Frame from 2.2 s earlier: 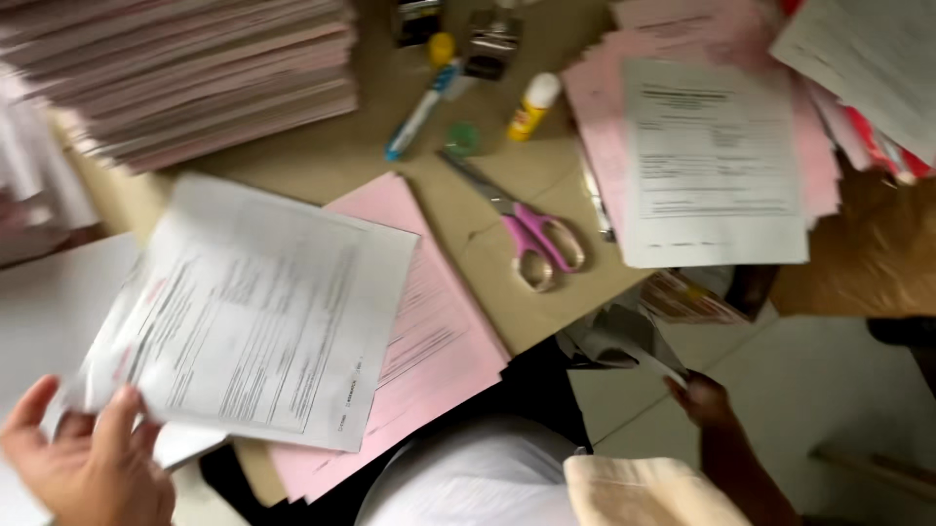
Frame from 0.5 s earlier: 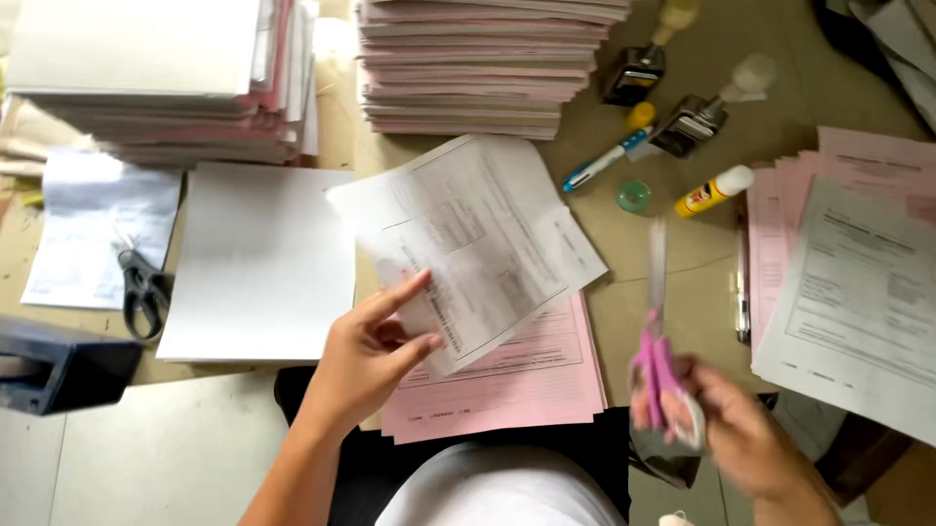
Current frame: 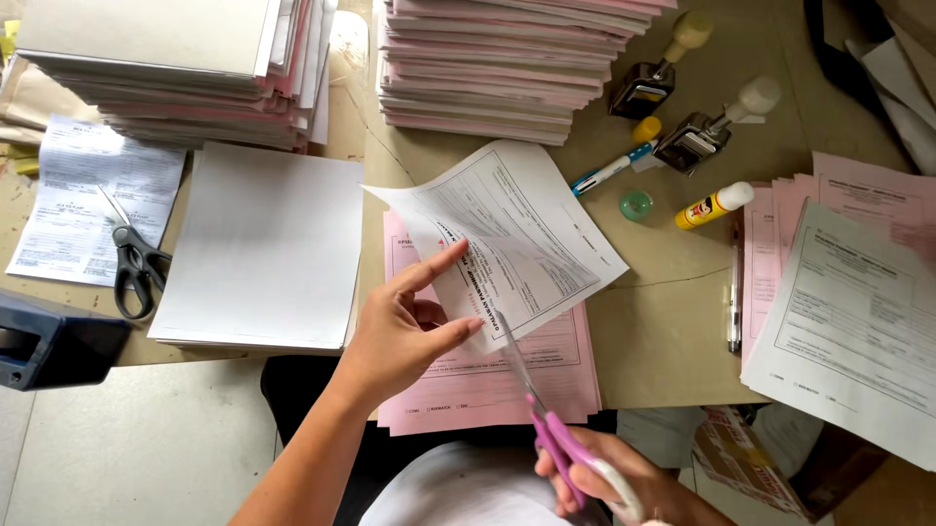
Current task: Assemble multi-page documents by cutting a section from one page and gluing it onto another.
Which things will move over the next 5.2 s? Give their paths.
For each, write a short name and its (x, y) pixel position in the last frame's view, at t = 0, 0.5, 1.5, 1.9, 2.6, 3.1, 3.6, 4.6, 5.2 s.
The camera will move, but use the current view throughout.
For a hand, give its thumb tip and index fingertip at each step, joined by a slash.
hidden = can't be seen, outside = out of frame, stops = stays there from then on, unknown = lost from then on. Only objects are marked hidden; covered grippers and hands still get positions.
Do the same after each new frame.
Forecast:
pink-handled scissors: (544, 421) (527, 411) (526, 413) (524, 405) (625, 457) (576, 416) (561, 418) (570, 347) (589, 284)
white printed form with patch marks: (500, 241) (487, 247) (490, 247) (500, 255) (485, 269) (503, 359) (491, 382) (470, 312) (470, 312)
small paper slip with red number: hidden hidden hidden hidden hidden hidden hidden (345, 372) (501, 340)
left hand: (477, 323)/(465, 243) (474, 327)/(464, 249) (477, 328)/(470, 249) (484, 340)/(480, 260) (458, 355)/(463, 269) (447, 423)/(496, 346) (443, 435)/(495, 361) (351, 387)/(364, 298) (509, 345)/(490, 303)
right hand: (576, 453)/(539, 465) (544, 459)/(525, 463) (532, 459)/(522, 464) (532, 454)/(518, 453) (663, 511)/(621, 466) (603, 456)/(604, 459) (593, 463)/(597, 458) (577, 385)/(607, 383) (517, 348)/(540, 321)

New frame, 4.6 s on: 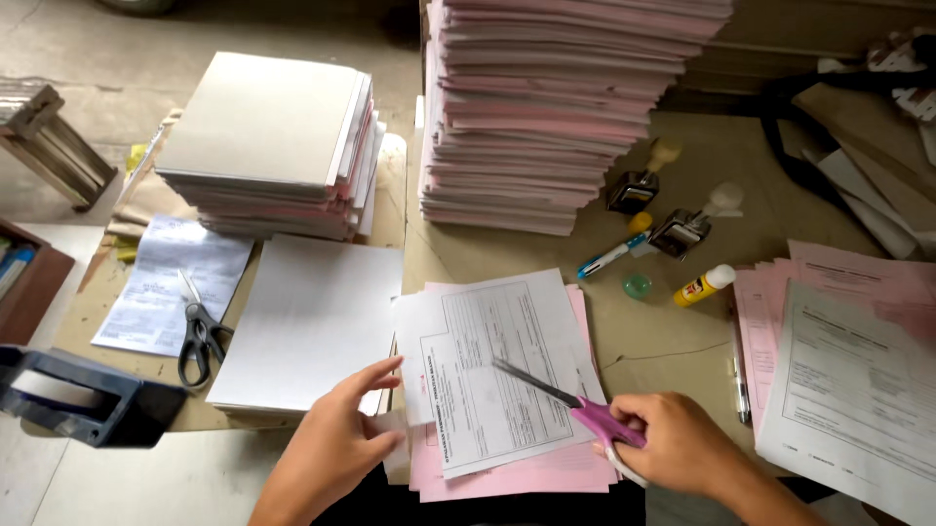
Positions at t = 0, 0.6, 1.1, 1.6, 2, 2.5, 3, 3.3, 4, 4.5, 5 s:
pink-handled scissors: (588, 413) (601, 350) (571, 337) (575, 414) (552, 437) (559, 436) (562, 438) (563, 439) (566, 446) (607, 480) (606, 484)
small paper slip with red number: (389, 425) (525, 397) (540, 410) (506, 337) (530, 354) (536, 350) (539, 356) (539, 356) (539, 359) (506, 417) (499, 430)
left hand: (394, 438)/(407, 360) (533, 401)/(515, 364) (531, 416)/(524, 424) (496, 337)/(492, 344) (528, 341)/(527, 353) (534, 347)/(533, 356) (539, 350)/(537, 365) (540, 351)/(537, 366) (538, 353)/(535, 367) (511, 414)/(501, 425) (501, 426)/(491, 432)
right hand: (596, 448)/(624, 446) (539, 405)/(559, 381) (540, 404)/(548, 374) (583, 462)/(546, 443) (552, 485)/(538, 473) (561, 481)/(546, 471) (562, 488)/(547, 483) (560, 488)/(548, 486) (570, 495)/(549, 495) (622, 524)/(611, 525) outside

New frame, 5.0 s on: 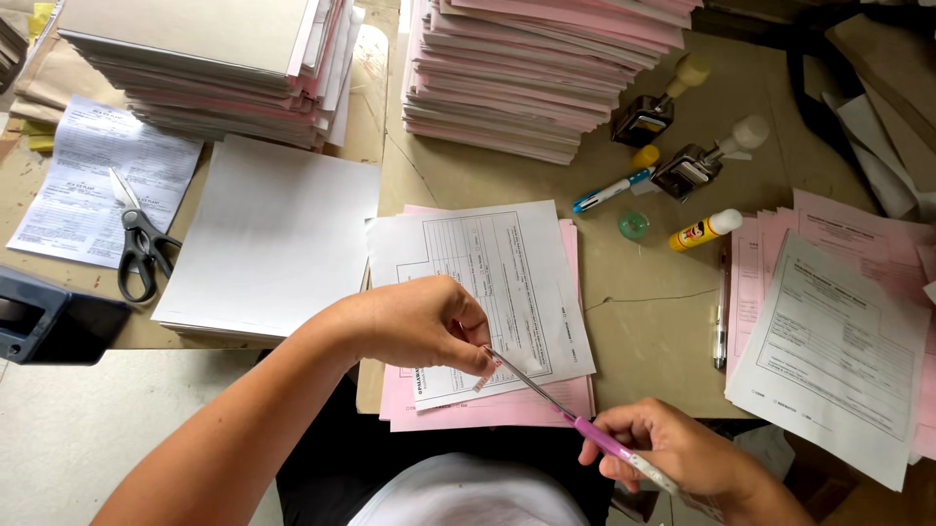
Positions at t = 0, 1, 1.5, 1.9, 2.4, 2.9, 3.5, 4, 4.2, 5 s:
pink-handled scissors: (585, 427) (622, 319) stops
yellow glue stick: (705, 229) (705, 229) (709, 230) (735, 226) (559, 271) (510, 272) (501, 279) (474, 286) (492, 270) (859, 231)
small paper slip with red number: (486, 374) (489, 297) (488, 300) (486, 302) (484, 304) (476, 305) (472, 306) (458, 302) (461, 306) (765, 237)
left hand: (488, 370)/(476, 375) (469, 291)/(466, 294) (475, 303)/(475, 301) (486, 292)/(477, 298) (437, 301)/(463, 300) (445, 318)/(461, 307) (444, 320)/(459, 308) (428, 310)/(447, 291) (422, 314)/(445, 290) (428, 326)/(455, 294)
right hand: (592, 467)/(589, 469) (671, 314)/(696, 298) (669, 240)/(730, 219) (701, 231)/(724, 216) (544, 282)/(553, 253) (489, 285)/(499, 263) (481, 293)/(491, 269) (457, 300)/(463, 280) (480, 283)/(484, 266) (888, 220)/(876, 212)

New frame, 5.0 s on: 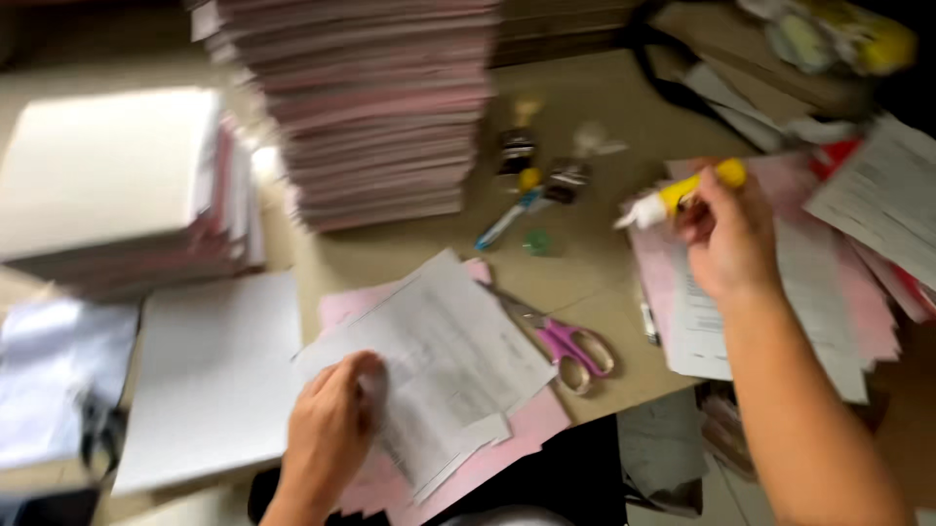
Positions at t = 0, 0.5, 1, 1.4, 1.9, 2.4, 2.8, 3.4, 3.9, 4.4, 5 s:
yellow glue stick: (684, 193) (786, 199) (793, 199) (838, 179) (829, 163) (780, 198) stops
white printed form: (782, 292) (782, 292) (742, 292) (758, 279) (760, 285) (740, 319) stops
small paper slip with red number: (624, 219) hidden hidden hidden hidden hidden (722, 199) (725, 203) (723, 205) (722, 206) (716, 209)
left hand: (360, 398)/(374, 360) (646, 244)/(662, 223) (707, 371)/(735, 333) (707, 337)/(720, 347) (728, 351)/(748, 358) (736, 403)/(759, 361) (713, 184)/(718, 173) (721, 200)/(721, 180) (713, 205)/(717, 183) (705, 189)/(716, 181) (707, 207)/(715, 184)
right hand: (706, 175)/(698, 170) (796, 194)/(808, 179) (805, 195)/(813, 185) (845, 171)/(854, 160) (843, 149)/(850, 143) (793, 189)/(804, 174) (787, 191)/(796, 172) (783, 190)/(794, 175) stops

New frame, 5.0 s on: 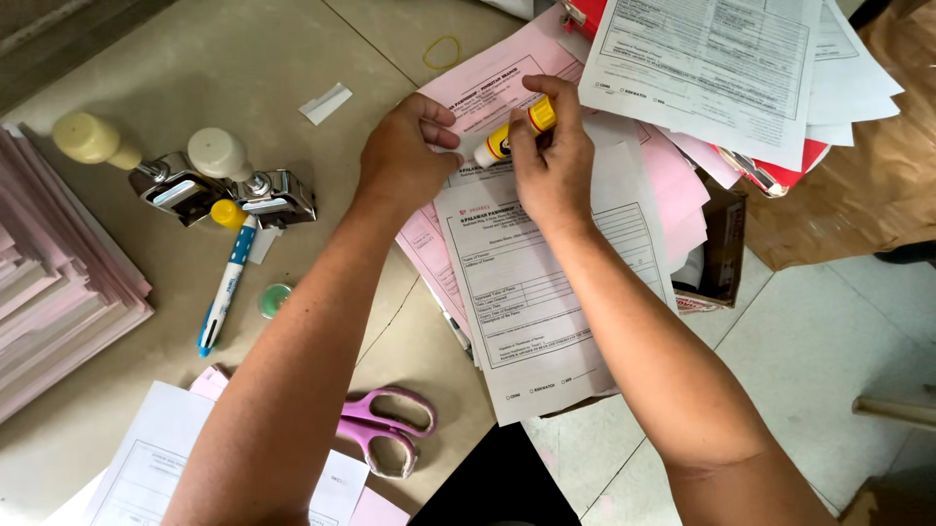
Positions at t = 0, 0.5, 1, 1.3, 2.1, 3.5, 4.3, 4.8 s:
yellow glue stick: (515, 133) (530, 120) (496, 109) (515, 105) (508, 103) (458, 121) (322, 244) (322, 244)
left hand: (458, 162)/(453, 126) (459, 164)/(454, 129) (468, 154)/(452, 128) (457, 164)/(453, 128) (454, 163)/(453, 128) (169, 472)/(188, 432) outside outside
right hand: (521, 115)/(526, 90) (532, 109)/(553, 109) (463, 146)/(506, 70) (511, 146)/(523, 66) (483, 155)/(510, 70) (447, 139)/(466, 106) outside outside

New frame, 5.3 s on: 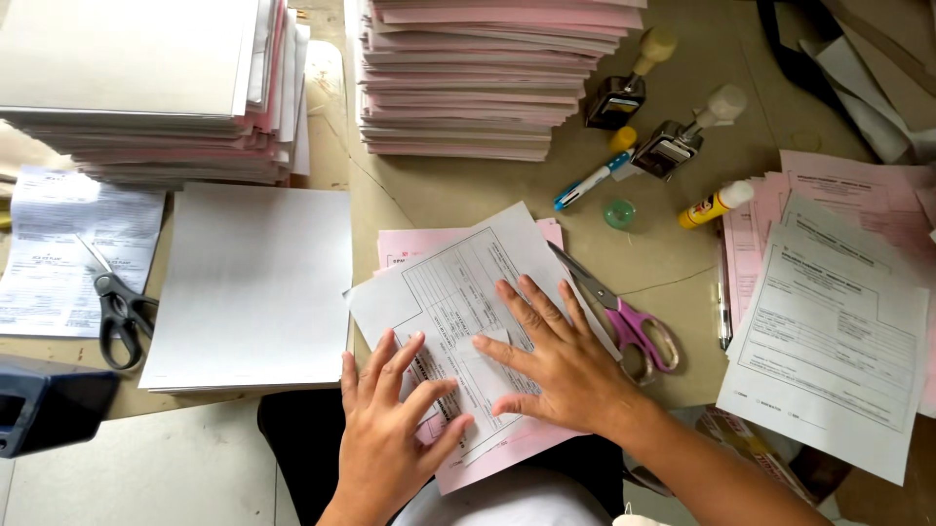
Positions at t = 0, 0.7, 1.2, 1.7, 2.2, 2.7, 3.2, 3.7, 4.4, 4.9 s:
pink-handled scissors: (619, 313) (619, 313) (619, 313) (619, 313) (619, 313) (619, 313) (619, 313) (617, 296) (663, 303) (663, 303)
white printed form with patch marks: (461, 329) (465, 325) (574, 447) (668, 463) (639, 437) hidden hidden hidden hidden hidden
pink printed forms: (505, 443) (505, 443) (505, 443) (469, 347) (446, 331) (505, 344) (512, 334) (499, 336) stops
white paper offcut: (483, 346) (457, 322) hidden hidden hidden hidden hidden hidden hidden hidden
left hand: (470, 419)/(451, 393) (469, 413)/(448, 380) (374, 403)/(365, 377) (458, 399)/(456, 377) (459, 383)/(445, 358) (466, 394)/(455, 373) (464, 398)/(454, 380) (464, 400)/(458, 387) (458, 381)/(474, 360) (490, 398)/(495, 379)
right hand: (492, 412)/(472, 340) (522, 319)/(522, 269) (640, 409)/(646, 415) (707, 493)/(702, 499) (677, 441)/(689, 440) (647, 404)/(646, 395) (618, 420)/(627, 412) (586, 375)/(596, 317) (739, 412)/(791, 378) (806, 441)/(846, 407)

